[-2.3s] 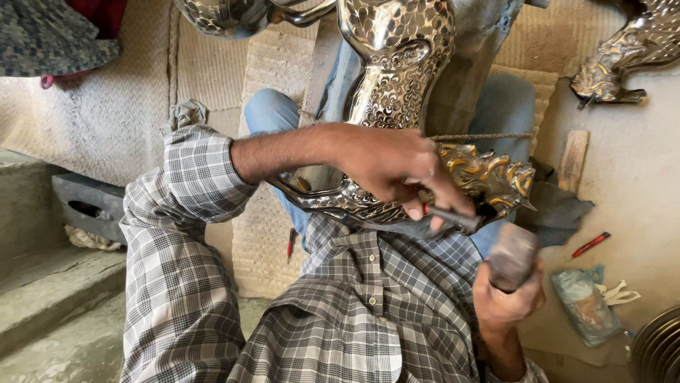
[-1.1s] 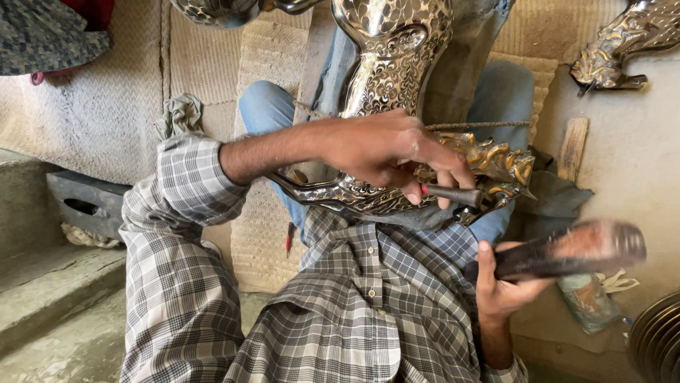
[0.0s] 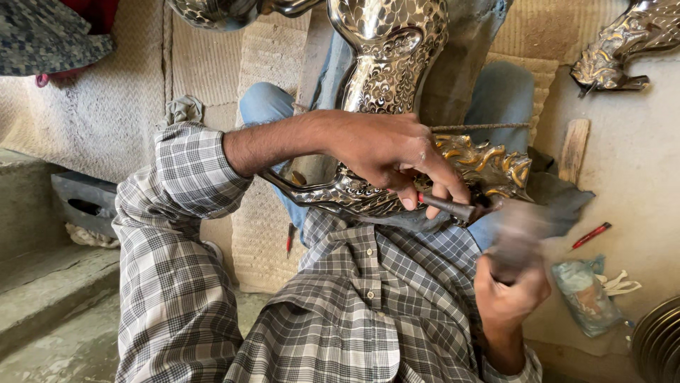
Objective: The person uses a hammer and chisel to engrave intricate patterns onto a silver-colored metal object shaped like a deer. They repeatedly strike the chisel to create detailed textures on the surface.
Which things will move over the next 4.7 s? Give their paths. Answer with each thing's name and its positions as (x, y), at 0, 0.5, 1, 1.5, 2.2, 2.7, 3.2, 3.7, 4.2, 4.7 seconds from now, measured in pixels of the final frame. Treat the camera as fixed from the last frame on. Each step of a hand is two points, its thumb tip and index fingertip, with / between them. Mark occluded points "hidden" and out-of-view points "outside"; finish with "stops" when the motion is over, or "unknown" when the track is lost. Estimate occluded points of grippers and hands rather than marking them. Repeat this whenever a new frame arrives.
metal chisel with red band: (442, 204) (442, 207) (441, 208) (443, 199) (446, 200) (434, 160) (429, 186) (429, 188) (429, 190) (430, 193)
dark wooden mallet bat: (515, 245) (546, 248) (516, 243) (538, 239) (569, 241) (568, 248) (558, 229) (535, 206) (537, 205) (527, 213)
left hand: (413, 209)/(471, 205) (411, 206)/(471, 209) (412, 212)/(471, 212) (419, 212)/(475, 202) (422, 205)/(470, 193) (419, 183)/(448, 147) (406, 183)/(451, 171) (407, 189)/(451, 172) (404, 190)/(453, 179) (397, 190)/(454, 179)
right hand: (490, 248)/(539, 243) (494, 248)/(550, 237) (506, 251)/(542, 243) (510, 248)/(552, 233) (500, 243)/(533, 236) (487, 228)/(542, 226) (499, 242)/(569, 234) (493, 234)/(552, 210) (502, 228)/(556, 203) (510, 232)/(553, 211)

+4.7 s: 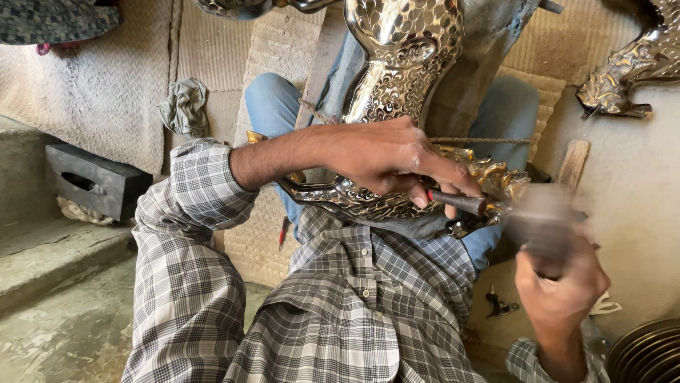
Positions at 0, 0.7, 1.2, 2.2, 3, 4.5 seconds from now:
metal chisel with red band: (455, 201) (454, 188) (458, 192) (460, 192) (458, 192) (467, 179)
dark wooden mallet bat: (544, 229) (568, 220) (582, 222) (616, 293) (535, 213) (556, 209)
left hand: (419, 194)/(483, 190) (424, 184)/(476, 177) (433, 192)/(482, 179) (429, 185)/(485, 180) (429, 188)/(484, 179) (434, 178)/(480, 166)
right hand: (524, 245)/(573, 229) (548, 241)/(592, 225) (535, 239)/(584, 224) (550, 258)/(657, 270) (533, 236)/(604, 221) (549, 232)/(592, 207)

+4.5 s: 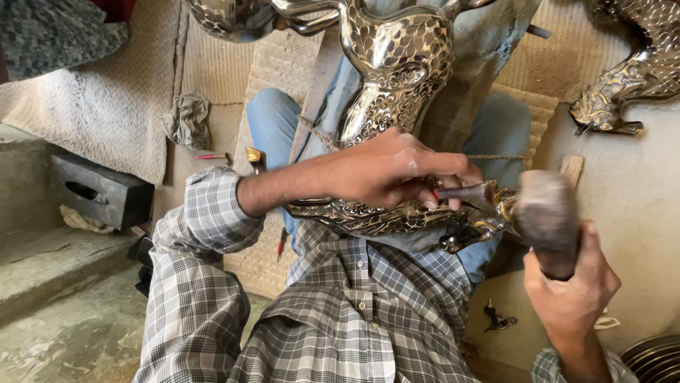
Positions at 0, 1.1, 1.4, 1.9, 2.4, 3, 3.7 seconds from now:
metal chisel with red band: (461, 194) (436, 165) (399, 169) (436, 137) (438, 199) (445, 203) (443, 205)
dark wooden mallet bat: (549, 223) (593, 221) (601, 218) (603, 260) (590, 249) (597, 311) (541, 230)
thin brown rope: (478, 157) (478, 157) (478, 157) (432, 117) (415, 128) stops
left hand: (429, 191)/(474, 182) (412, 168)/(448, 162) (373, 178)/(409, 162) (394, 146)/(426, 125) (425, 206)/(450, 182) (428, 206)/(463, 191) (419, 206)/(461, 188)
right hand: (543, 246)/(584, 223) (523, 241)/(580, 221) (513, 232)/(577, 218) (519, 226)/(596, 240) (510, 257)/(553, 240) (542, 286)/(657, 305) (516, 258)/(549, 236)

